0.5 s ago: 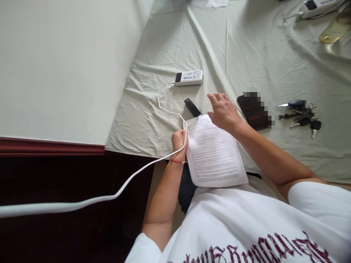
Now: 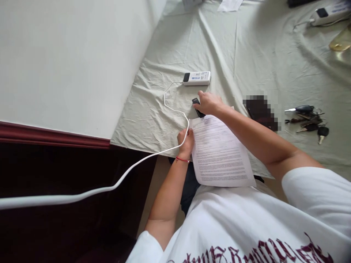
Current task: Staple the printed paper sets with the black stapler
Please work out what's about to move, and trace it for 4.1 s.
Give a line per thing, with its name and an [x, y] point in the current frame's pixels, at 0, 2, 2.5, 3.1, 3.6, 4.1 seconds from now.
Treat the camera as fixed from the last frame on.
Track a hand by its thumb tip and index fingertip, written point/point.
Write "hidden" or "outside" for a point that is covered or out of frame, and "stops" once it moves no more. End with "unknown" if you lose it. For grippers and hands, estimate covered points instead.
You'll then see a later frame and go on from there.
printed paper set: [222, 152] hidden [219, 154] [219, 152] [210, 146] [208, 148]
black stapler: [198, 107] hidden hidden [185, 106] stops
right hand: [193, 106]/[198, 98] [188, 112]/[183, 111] [185, 108]/[182, 108] [176, 91]/[177, 90] [214, 120]/[221, 104] [210, 131]/[212, 135]

